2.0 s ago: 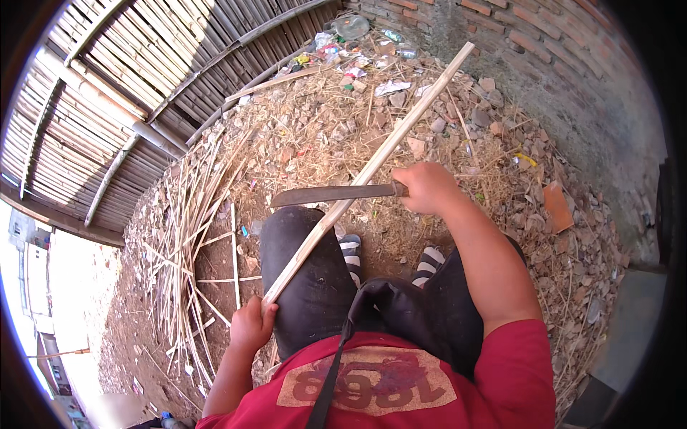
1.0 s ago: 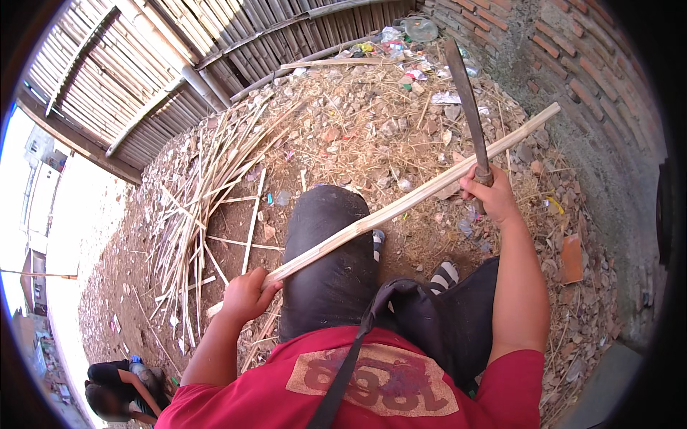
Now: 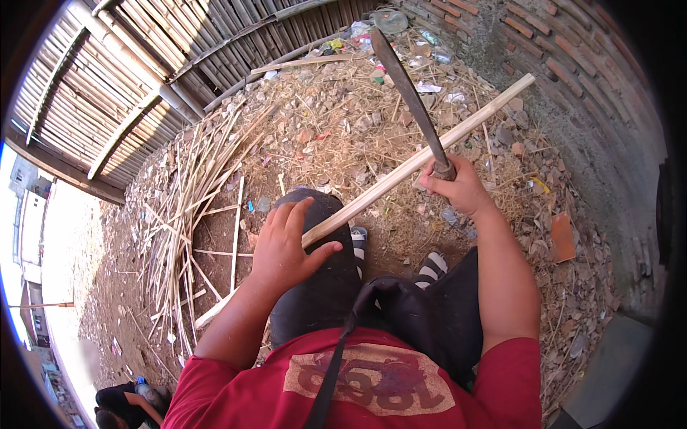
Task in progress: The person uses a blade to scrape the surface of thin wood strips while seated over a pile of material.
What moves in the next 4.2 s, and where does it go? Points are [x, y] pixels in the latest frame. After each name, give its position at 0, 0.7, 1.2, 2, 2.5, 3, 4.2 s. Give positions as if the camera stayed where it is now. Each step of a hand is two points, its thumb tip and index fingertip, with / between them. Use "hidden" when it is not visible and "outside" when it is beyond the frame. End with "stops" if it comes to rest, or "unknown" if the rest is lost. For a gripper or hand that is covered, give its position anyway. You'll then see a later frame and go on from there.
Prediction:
long pale bamboo strip: [365, 199] [364, 185] [371, 180] [373, 171] [374, 171] [372, 169] [377, 175]
machete with dark blade: [415, 103] [366, 142] [352, 173] [430, 112] [364, 156] [409, 117] [434, 112]
left hand: [331, 240]/[308, 199] [335, 223]/[314, 222] [337, 226]/[314, 228] [333, 224]/[310, 227] [344, 225]/[320, 224] [350, 226]/[329, 222] [351, 229]/[329, 225]
right hand: [422, 180]/[429, 177] [417, 195]/[426, 187] [417, 192]/[422, 187] [439, 174]/[444, 170] [422, 186]/[429, 181] [430, 178]/[436, 175] [443, 174]/[449, 169]

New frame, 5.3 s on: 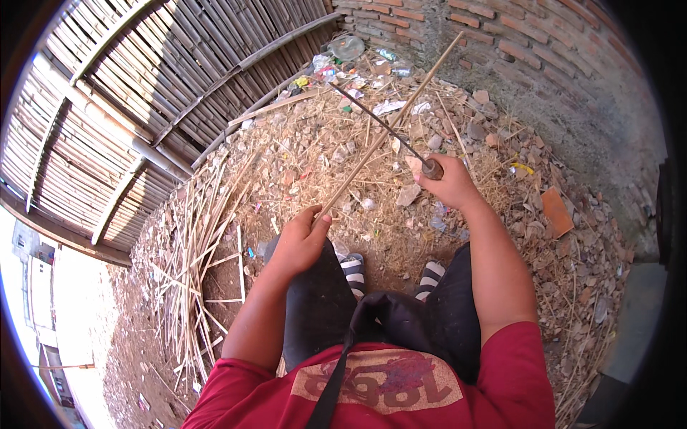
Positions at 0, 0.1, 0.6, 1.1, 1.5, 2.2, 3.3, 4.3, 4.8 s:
long pale bamboo strip: [352, 175] [357, 180] [362, 202] [359, 208] [354, 205] [364, 197] [358, 202] [363, 205] [367, 209]
machete with dark blade: [381, 123] [378, 129] [352, 174] [349, 190] [367, 160] [344, 188] [338, 197] [347, 190] [376, 155]
left hand: [328, 217]/[322, 222] [331, 221]/[325, 227] [336, 233]/[330, 237] [343, 239]/[334, 243] [346, 248]/[332, 244] [342, 246]/[339, 250] [351, 248]/[342, 247] [353, 255]/[339, 251] [354, 253]/[340, 250]
right hand: [416, 177]/[427, 173] [413, 181]/[425, 176] [398, 206]/[413, 195] [398, 213]/[406, 202] [410, 200]/[414, 194] [401, 206]/[407, 198] [401, 212]/[404, 203] [407, 208]/[409, 198] [415, 200]/[417, 195]

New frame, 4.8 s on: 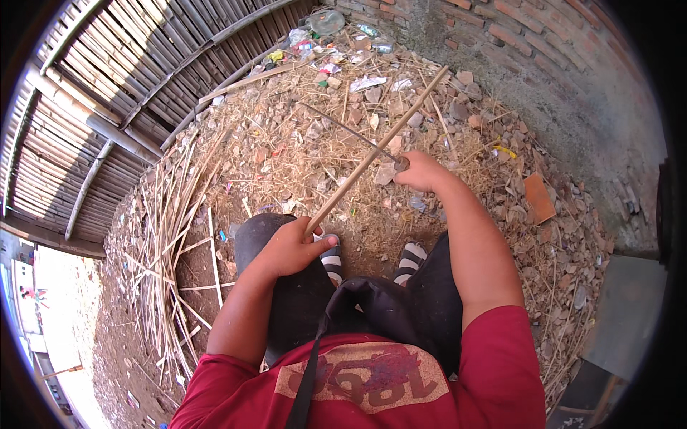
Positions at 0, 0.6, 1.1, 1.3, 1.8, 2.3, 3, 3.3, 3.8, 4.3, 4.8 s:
long pale bamboo strip: [342, 190] [340, 193] [343, 194] [340, 187] [351, 172] [316, 203] [315, 212] [317, 207] [321, 207] [306, 191] [318, 199]
machete with dark blade: [352, 132] [351, 141] [337, 159] [346, 135] [377, 95] [324, 170] [346, 135] [345, 136] [341, 158] [341, 139] [321, 177]
left hand: [330, 238]/[314, 235] [332, 241]/[314, 238] [333, 245]/[315, 238] [326, 241]/[310, 238] [294, 241]/[280, 240] [248, 301]/[239, 310] [248, 301]/[238, 307] [245, 301]/[238, 307] [249, 293]/[238, 302] stops
right hand: [394, 180]/[396, 175] [399, 182]/[399, 176] [397, 184]/[397, 177] [398, 178]/[396, 169] [404, 162]/[411, 149] [394, 198]/[395, 187] [394, 182]/[399, 176] [393, 182]/[396, 174] [394, 194]/[395, 188] [391, 181]/[392, 175] [388, 190]/[386, 178]

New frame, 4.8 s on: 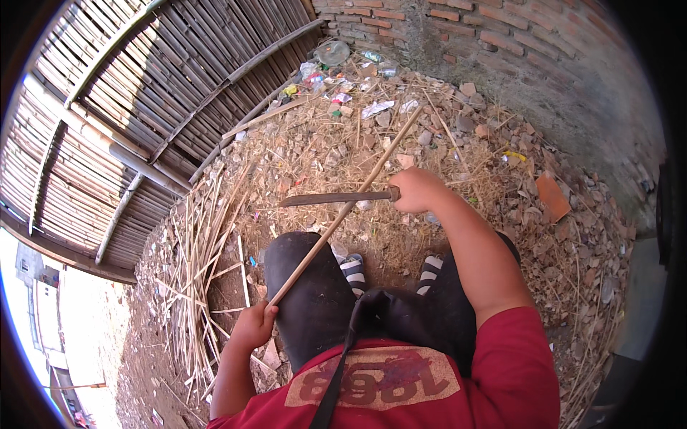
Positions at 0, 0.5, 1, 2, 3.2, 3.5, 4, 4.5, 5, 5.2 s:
machete with dark blade: [340, 197] [383, 147] [363, 169] [381, 158] [375, 155] [339, 196] [345, 200] [332, 214] [347, 190] [342, 197]
left hand: [275, 308]/[269, 313] [271, 303]/[264, 315] [270, 305]/[264, 317] [266, 300]/[259, 313] [268, 297]/[263, 313] [268, 304]/[262, 316] [269, 302]/[264, 316] [269, 304]/[263, 318] [267, 299]/[255, 300] [274, 302]/[260, 305]
right hand: [401, 205]/[399, 194] [422, 191]/[423, 185] [412, 199]/[413, 195] [423, 197]/[424, 191] [418, 190]/[418, 187] [402, 195]/[401, 191] [408, 202]/[407, 194] [395, 214]/[393, 206] [399, 206]/[403, 194] [395, 213]/[399, 201]

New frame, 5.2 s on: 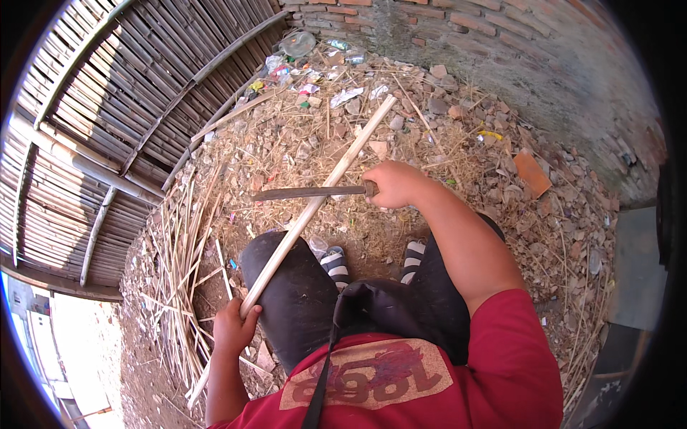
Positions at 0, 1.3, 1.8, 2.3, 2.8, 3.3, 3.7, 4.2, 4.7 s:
long pale bamboo strip: [310, 209] [304, 226] [305, 219] [305, 236] [304, 224] [303, 217] [303, 212] stops
machete with dark blade: [315, 192] [323, 178] [322, 165] [303, 214] [318, 175] [324, 161] [313, 188] [341, 119] [330, 144]
left hand: [258, 308]/[243, 312] [257, 310]/[249, 321] [255, 308]/[248, 320] [259, 312]/[246, 321] [261, 310]/[250, 318] stops
right hand: [370, 203]/[374, 191] [378, 197]/[380, 193] [376, 195]/[374, 188] [367, 220]/[366, 211] [376, 202]/[370, 193] [375, 192]/[382, 179] [371, 190]/[376, 179] [381, 165]/[385, 160] [378, 176]/[379, 173]

